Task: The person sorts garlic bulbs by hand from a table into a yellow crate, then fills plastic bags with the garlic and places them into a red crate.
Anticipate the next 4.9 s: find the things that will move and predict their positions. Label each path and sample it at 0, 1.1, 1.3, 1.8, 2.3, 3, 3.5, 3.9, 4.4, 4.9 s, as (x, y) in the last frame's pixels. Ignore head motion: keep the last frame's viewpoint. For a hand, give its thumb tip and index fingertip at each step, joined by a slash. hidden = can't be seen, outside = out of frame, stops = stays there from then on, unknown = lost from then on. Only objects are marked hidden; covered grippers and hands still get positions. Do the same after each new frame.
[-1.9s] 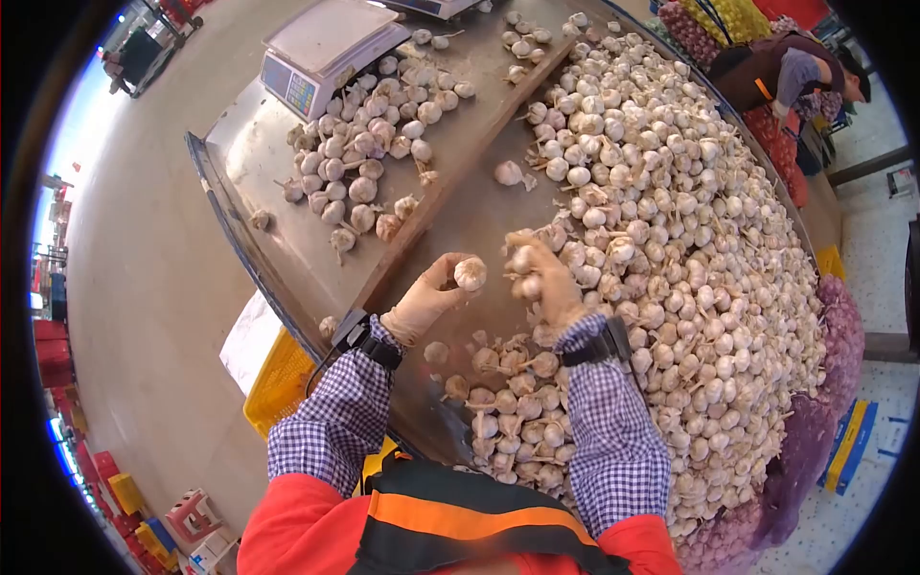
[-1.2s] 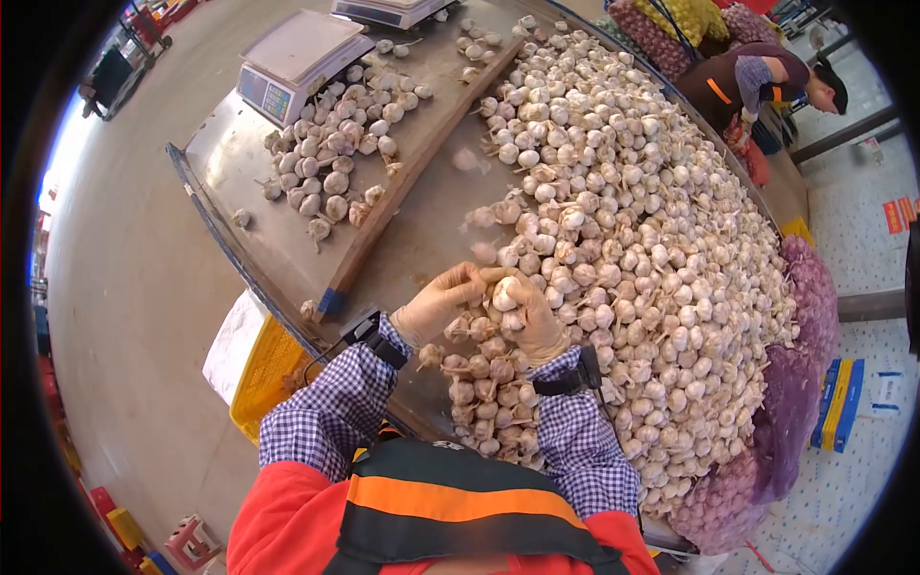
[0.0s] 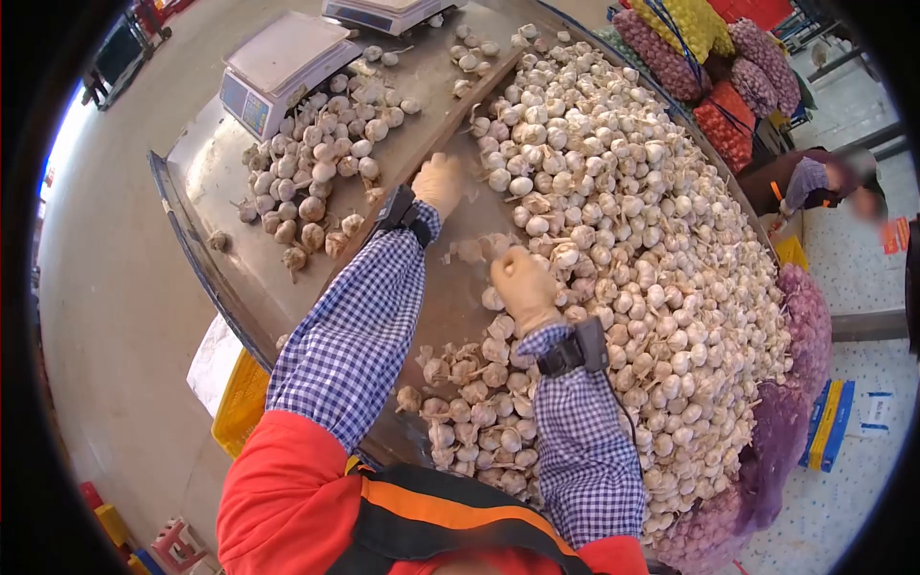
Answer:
garlic bulb: hidden (472, 394) (377, 339) hidden hidden hidden hidden hidden hidden hidden
garlic bulb: hidden hidden hidden hidden hidden (454, 397) (484, 490) hidden hidden hidden
left hand: (459, 191)/(457, 161) (455, 354)/(491, 349) (380, 302)/(397, 307) (418, 238)/(436, 239) (440, 361)/(435, 340) (449, 382)/(472, 395) (484, 477)/(498, 476) (428, 408)/(421, 377) (472, 431)/(462, 402) (384, 515)/(380, 507)
right hand: (491, 268)/(494, 266) (503, 372)/(502, 359) (477, 362)/(486, 335) (459, 324)/(469, 281) (589, 439)/(595, 425) outside (515, 532)/(541, 510) (577, 547)/(574, 544) outside (461, 552)/(463, 543)

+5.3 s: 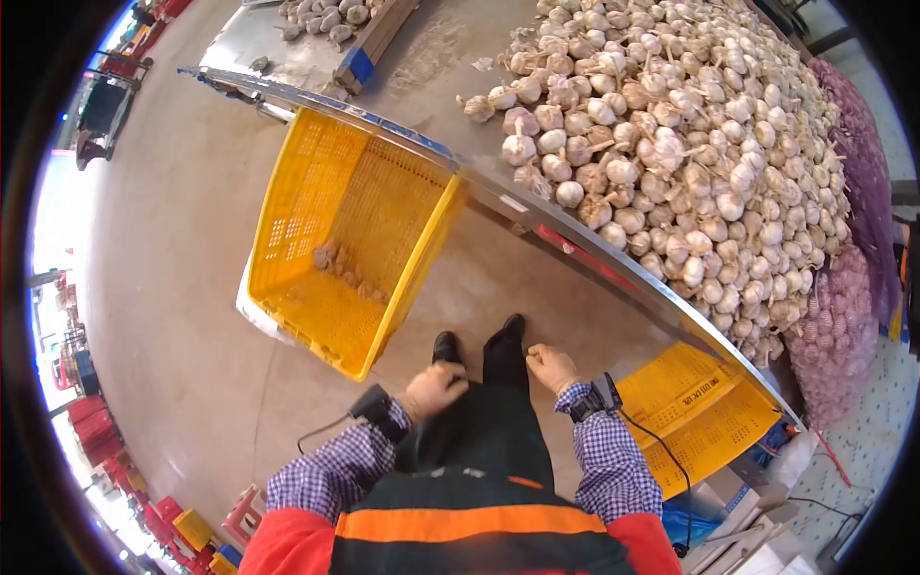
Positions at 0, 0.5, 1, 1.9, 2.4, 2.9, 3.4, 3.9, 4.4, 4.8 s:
red plastic crate: hidden hidden (509, 147) (509, 147) (509, 147) (509, 147) (501, 155) (488, 241) (488, 268) (488, 268)
left hand: (465, 385)/(462, 371) (447, 377)/(445, 369) (485, 278)/(482, 265) (514, 207)/(505, 215) (512, 205)/(506, 210) (480, 212)/(472, 201) (482, 193)/(477, 183) (489, 300)/(480, 301) (490, 296)/(481, 286) (461, 279)/(461, 269)
right hand: (527, 356)/(532, 350) (496, 288)/(500, 282) (570, 195)/(572, 187) (441, 125)/(434, 109) (476, 159)/(472, 148) (535, 236)/(539, 222) (527, 247)/(542, 236) (530, 247)/(542, 243) (492, 271)/(492, 252) (514, 256)/(515, 248)

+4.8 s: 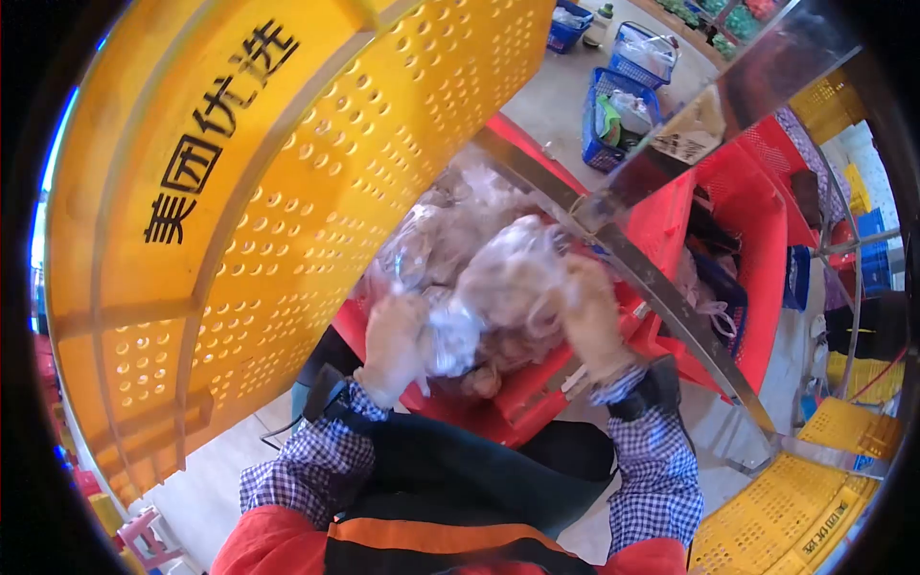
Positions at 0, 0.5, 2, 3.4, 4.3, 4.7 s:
clear labelled bag of garlic: (446, 331) (433, 316) hidden hidden hidden hidden
clear tied bag of garlic: hidden hidden hidden (466, 296) (451, 525) hidden
open clear plastic garlic bag: hidden hidden hidden (536, 300) (585, 398) hidden
left hand: (426, 327)/(430, 305) (413, 277)/(409, 258) unknown
right hand: (552, 292)/(558, 275) (541, 267)/(554, 273) unknown

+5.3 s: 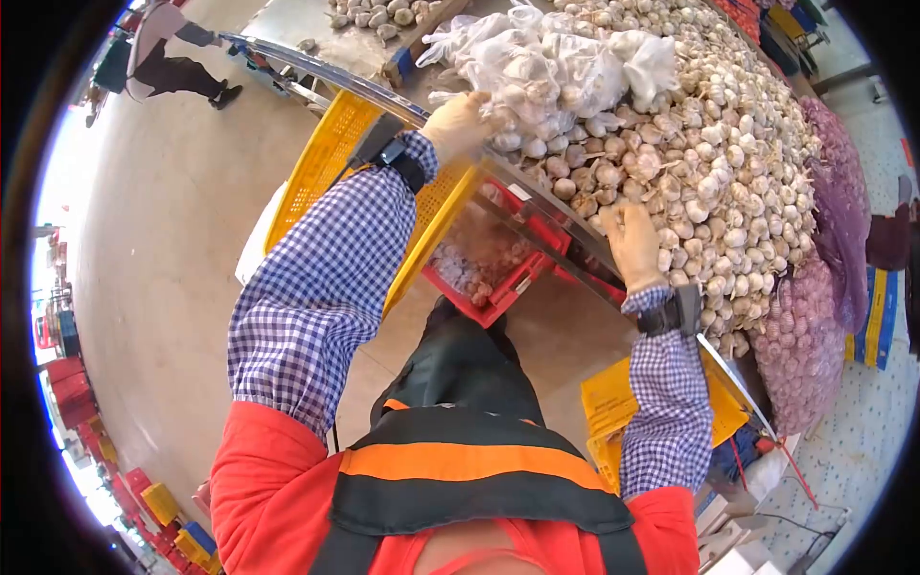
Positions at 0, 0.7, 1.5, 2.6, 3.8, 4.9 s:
clear tied bag of garlic: (515, 79) (515, 79) (515, 79) (501, 34) (501, 33) (500, 41)
open clear plastic garlic bag: (582, 79) (582, 79) (582, 79) (577, 55) (590, 116) (563, 149)
left hand: (499, 130)/(493, 96) (493, 122)/(481, 129) (490, 131)/(477, 136) (487, 49)/(481, 29) (517, 54)/(511, 40) (517, 135)/(525, 106)
right hand: (604, 212)/(616, 213) (615, 236)/(619, 248) (612, 237)/(614, 251) (611, 41)/(605, 46) (661, 128)/(660, 143) (616, 131)/(609, 118)

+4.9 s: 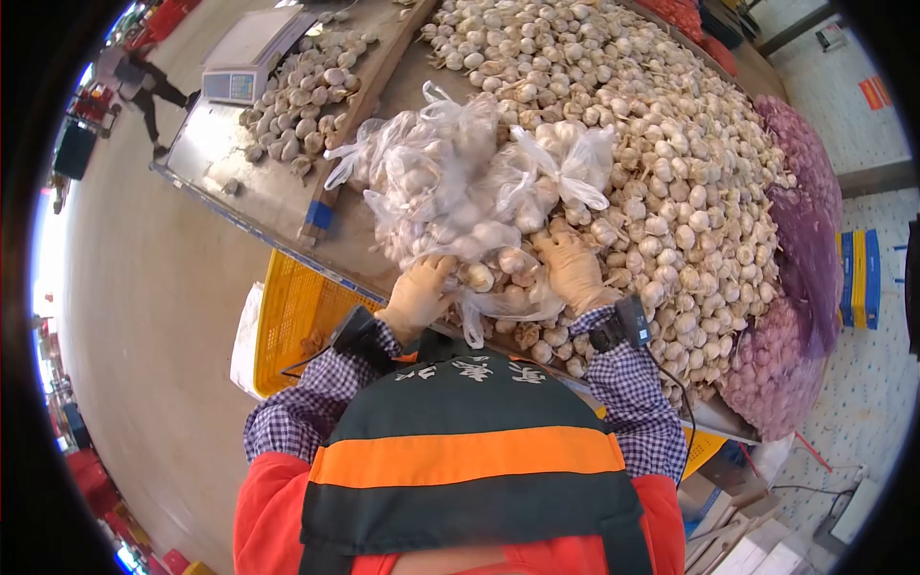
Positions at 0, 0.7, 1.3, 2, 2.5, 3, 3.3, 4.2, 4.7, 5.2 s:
open clear plastic garlic bag: (500, 285) (495, 290) (477, 297) (477, 297) (477, 297) (495, 283) (489, 269) (482, 274) (481, 304) (481, 304)
handful of garlic bulbs: (479, 277) (479, 277) (489, 271) (393, 222) hidden hidden hidden hidden hidden hidden
handful of garlic bulbs: (515, 262) (505, 259) (525, 267) (441, 187) hidden hidden hidden hidden hidden hidden
pinkish garlic bulb: hidden hidden hidden hidden hidden hidden hidden (533, 260) (517, 279) (508, 280)
left hand: (452, 291)/(454, 260) (459, 293)/(451, 268) (499, 284)/(488, 231) (356, 189)/(392, 175) (330, 117)/(358, 119) (501, 254)/(502, 212) (496, 219)/(496, 206) (478, 251)/(487, 230) (459, 245)/(474, 235) (476, 278)/(469, 235)
right hand: (550, 257)/(542, 242) (503, 271)/(511, 240) (517, 281)/(526, 252) (423, 187)/(432, 157) (424, 121)/(428, 127) (487, 279)/(507, 265) (530, 275)/(526, 255) (526, 267)/(529, 248) (515, 261)/(504, 251) (506, 258)/(488, 244)

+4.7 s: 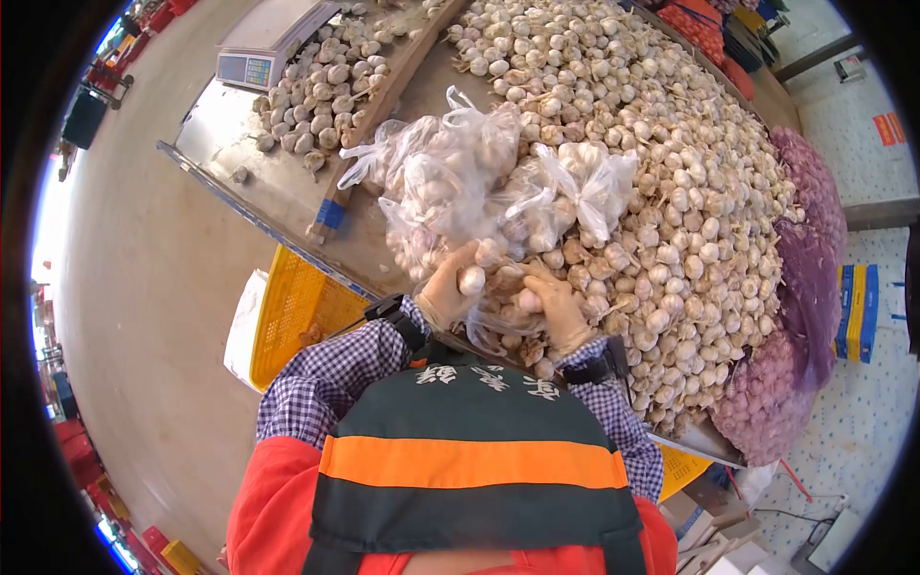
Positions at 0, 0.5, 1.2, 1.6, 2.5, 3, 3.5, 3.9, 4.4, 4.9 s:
open clear plastic garlic bag: (496, 316) (496, 316) (496, 316) (472, 291) (493, 300) (501, 297) (493, 333) (463, 318) (350, 356) hidden
handful of garlic bulbs: (479, 269) (478, 277) (469, 263) (319, 95) hidden hidden hidden hidden hidden hidden
pinkish garlic bulb: (529, 299) (521, 300) (493, 264) hidden hidden hidden hidden hidden hidden hidden
white garlic bulb: hidden hidden hidden hidden (541, 287) (454, 292) (359, 237) hidden hidden hidden
left hand: (474, 260)/(489, 250) (487, 294)/(484, 250) (456, 234)/(490, 235) (303, 97)/(339, 89) (478, 275)/(494, 267) (459, 262)/(483, 264) (356, 199)/(385, 198) (386, 142)/(389, 137) (425, 232)/(430, 211) (437, 209)/(434, 202)
right hand: (529, 281)/(518, 269) (521, 279)/(503, 262) (490, 256)/(500, 224) (510, 283)/(516, 274) (524, 294)/(539, 270) (474, 309)/(503, 251) (502, 333)/(499, 315) (476, 312)/(468, 289) (374, 367)/(354, 324) (460, 253)/(483, 224)

